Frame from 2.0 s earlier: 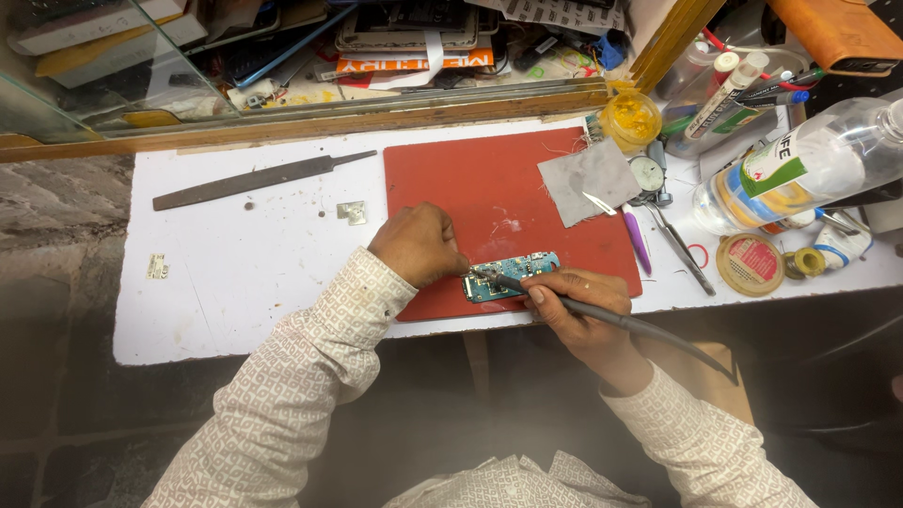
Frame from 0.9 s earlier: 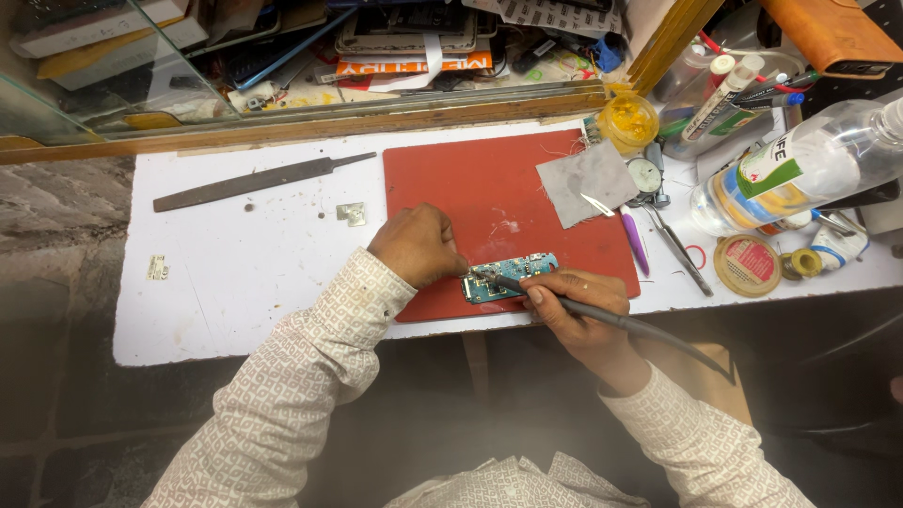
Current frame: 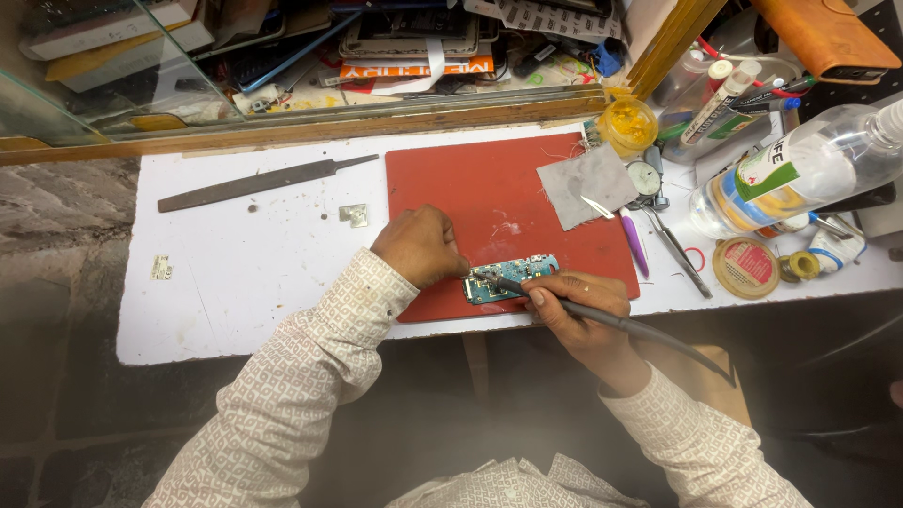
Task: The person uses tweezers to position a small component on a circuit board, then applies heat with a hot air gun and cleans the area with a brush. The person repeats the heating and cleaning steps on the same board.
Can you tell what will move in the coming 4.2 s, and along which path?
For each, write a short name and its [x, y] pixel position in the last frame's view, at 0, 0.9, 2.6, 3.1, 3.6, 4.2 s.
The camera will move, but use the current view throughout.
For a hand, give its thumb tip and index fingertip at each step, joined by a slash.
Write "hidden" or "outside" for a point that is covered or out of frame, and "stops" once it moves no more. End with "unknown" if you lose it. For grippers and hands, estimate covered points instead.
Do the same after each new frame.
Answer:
soldering iron with black handle and cord: [563, 303] [564, 303] outside outside outside outside
left hand: [464, 273]/[444, 263] [465, 272]/[443, 261] [448, 254]/[439, 251] [415, 230]/[418, 218] [370, 227]/[371, 216] [372, 232]/[376, 222]
right hand: [536, 288]/[529, 283] [535, 287]/[528, 281] outside outside outside outside

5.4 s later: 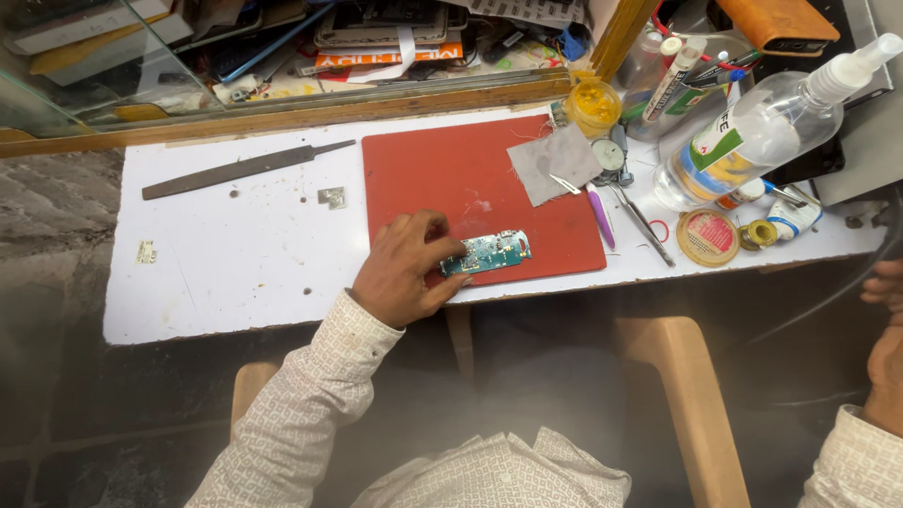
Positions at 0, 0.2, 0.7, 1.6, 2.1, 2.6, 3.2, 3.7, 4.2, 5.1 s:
grey cloth square: [553, 164] [553, 164] [553, 164] [553, 164] [553, 164] [553, 164] [532, 154] outside [665, 13] [613, 114]
left hand: [464, 280]/[459, 252] [465, 279]/[459, 254] [457, 266]/[454, 248] [459, 251]/[455, 246] [441, 269]/[427, 236] [437, 267]/[431, 237] [430, 272]/[431, 240] stops
right hand: outside/[894, 275] outside/[885, 273] [852, 287]/[848, 279] [814, 289]/[814, 282] [677, 239]/[678, 223] [594, 200]/[605, 183] [542, 92]/[544, 72] outside outside outside

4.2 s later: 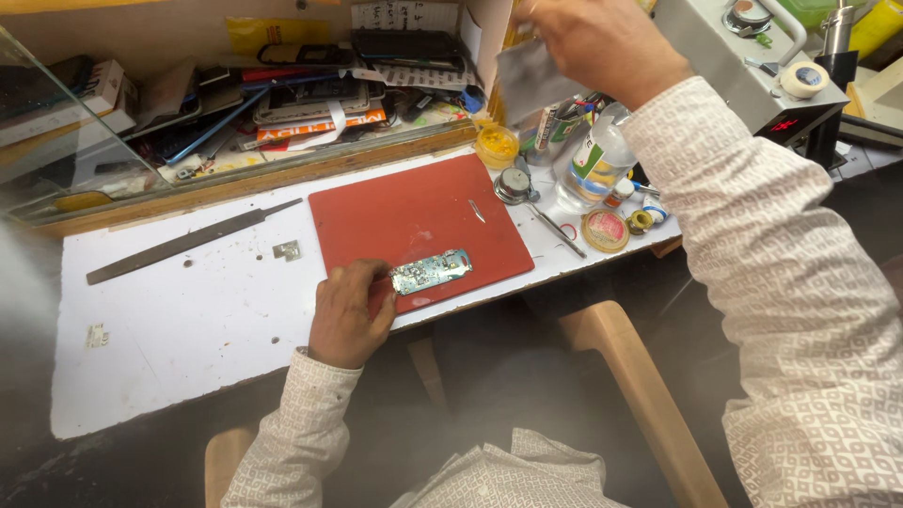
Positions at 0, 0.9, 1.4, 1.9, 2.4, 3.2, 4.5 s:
purple and white toothbrush: hidden hidden [653, 40] [653, 144] [653, 252] [455, 305] [462, 304]
grey cloth square: [533, 78] [515, 150] stops
left hand: [390, 296]/[387, 272] [390, 298]/[387, 273] [392, 296]/[387, 270] [394, 297]/[390, 270] [392, 294]/[389, 271] [399, 313]/[403, 289] [396, 310]/[402, 289]
right hand: [552, 29]/[541, 26] [689, 7]/[695, 17] [660, 69]/[655, 60] [665, 67]/[664, 67] [709, 157]/[685, 159] [480, 357]/[468, 318] [488, 350]/[468, 308]

